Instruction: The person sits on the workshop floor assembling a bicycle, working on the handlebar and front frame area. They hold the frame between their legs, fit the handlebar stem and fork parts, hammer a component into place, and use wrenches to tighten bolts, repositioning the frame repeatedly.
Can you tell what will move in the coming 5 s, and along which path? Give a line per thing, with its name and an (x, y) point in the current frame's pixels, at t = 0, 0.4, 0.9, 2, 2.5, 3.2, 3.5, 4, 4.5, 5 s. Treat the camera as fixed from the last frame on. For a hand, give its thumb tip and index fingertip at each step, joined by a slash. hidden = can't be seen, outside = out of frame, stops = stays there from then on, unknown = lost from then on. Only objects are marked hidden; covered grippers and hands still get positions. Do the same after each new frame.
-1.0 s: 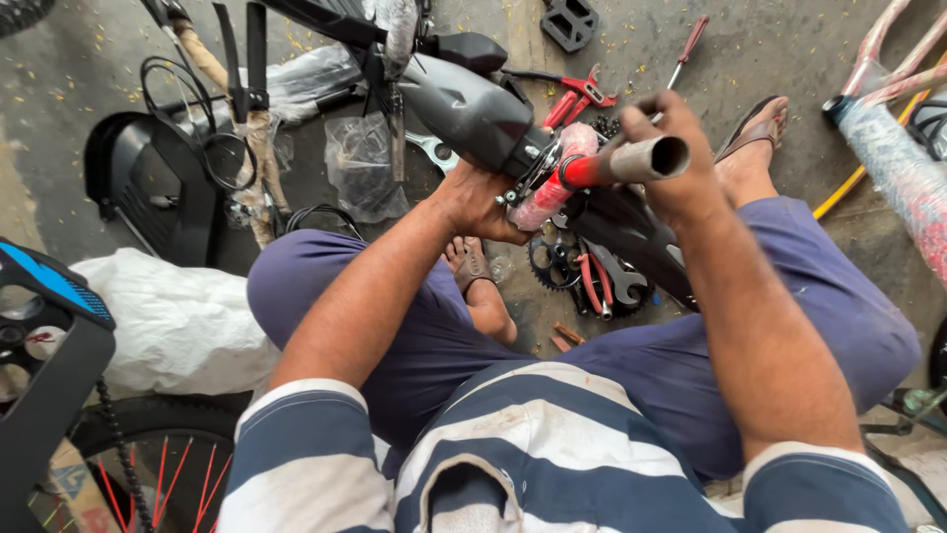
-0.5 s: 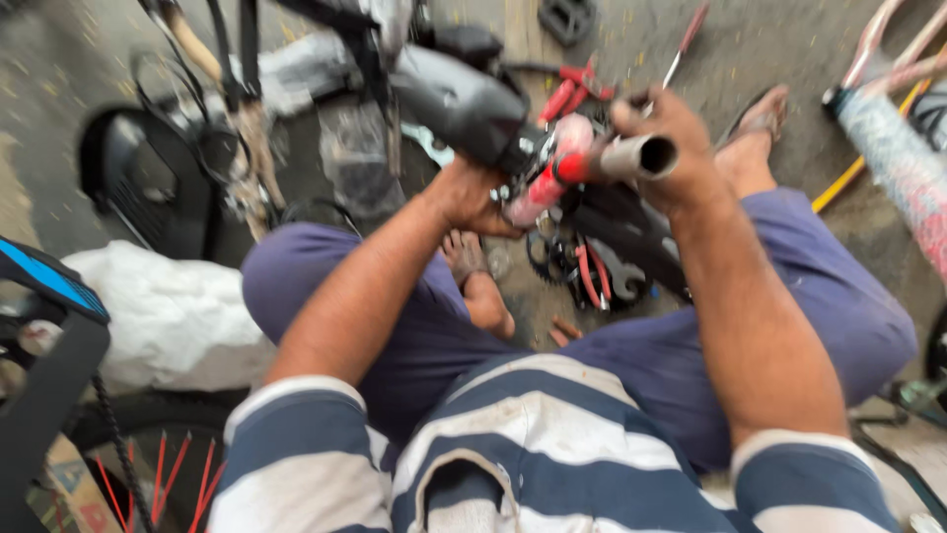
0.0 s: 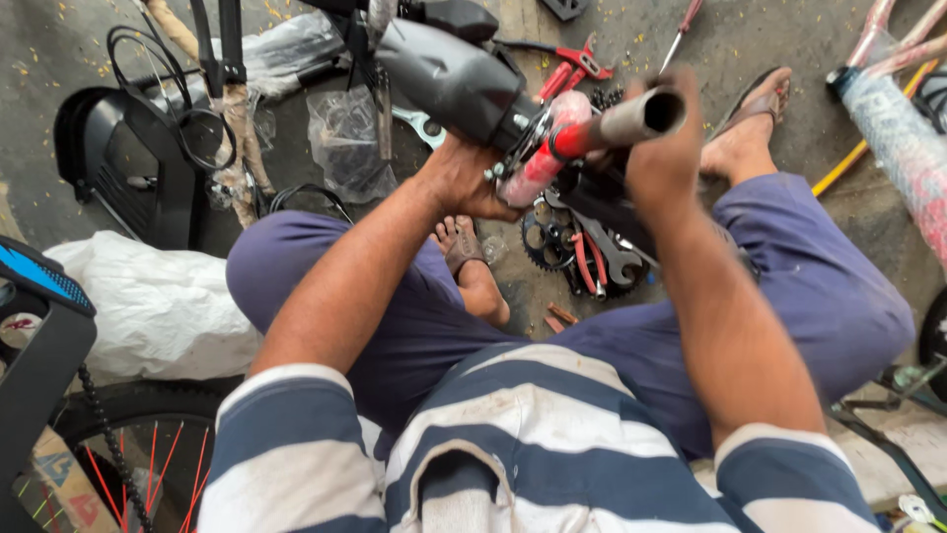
small silver wrench: (628, 116) (615, 138) (598, 166) (665, 90) (636, 120) (593, 167) (610, 163) (639, 156) (669, 149) (600, 150)
left hand: (521, 213)/(538, 139) (521, 213)/(537, 141) (521, 218)/(539, 143) (522, 212)/(540, 133) (519, 214)/(539, 147) (520, 213)/(539, 143) (520, 212)/(541, 141) (521, 217)/(537, 145) (512, 207)/(526, 128) (507, 204)/(515, 126)
right hand: (625, 92)/(629, 92) (613, 152)/(628, 132) (617, 155)/(637, 138) (670, 84)/(667, 80) (619, 134)/(629, 123) (608, 155)/(621, 134) (630, 143)/(638, 132) (601, 169)/(605, 152) (622, 143)/(651, 118) (575, 168)/(596, 130)

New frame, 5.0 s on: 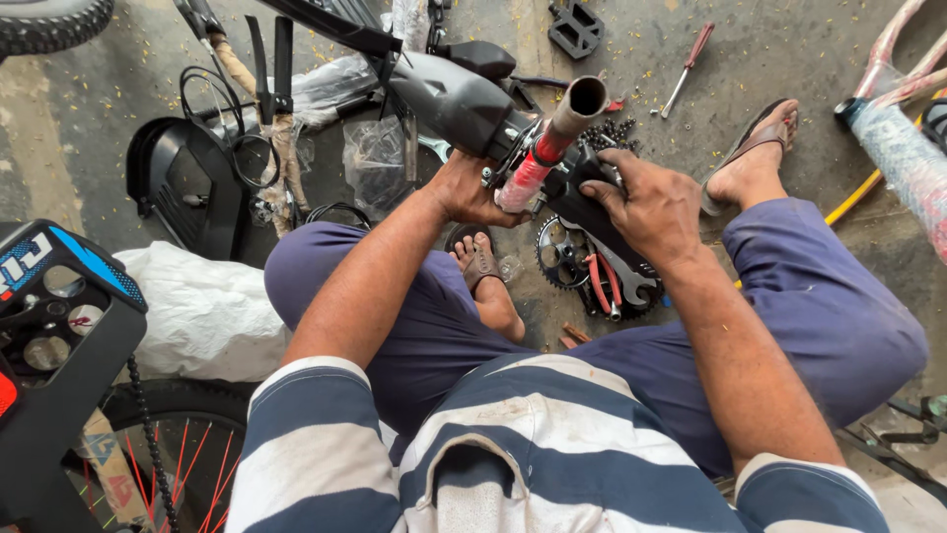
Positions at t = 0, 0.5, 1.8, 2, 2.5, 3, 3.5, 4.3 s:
small silver wrench: (607, 172) (640, 167) (560, 157) (557, 156) (591, 149) (632, 141) (574, 153) (614, 160)
left hand: (521, 224)/(530, 153) (524, 229)/(533, 156) (515, 165)/(478, 129) (515, 166)/(476, 129) (534, 175)/(479, 119) (519, 149)/(479, 109) (515, 142)/(472, 111) (515, 139)/(487, 97)
right hand: (584, 189)/(603, 154) (631, 151)/(649, 122) (555, 165)/(560, 105) (550, 167)/(555, 104) (584, 153)/(594, 135) (666, 169)/(656, 154) (608, 150)/(588, 140) (636, 167)/(646, 164)

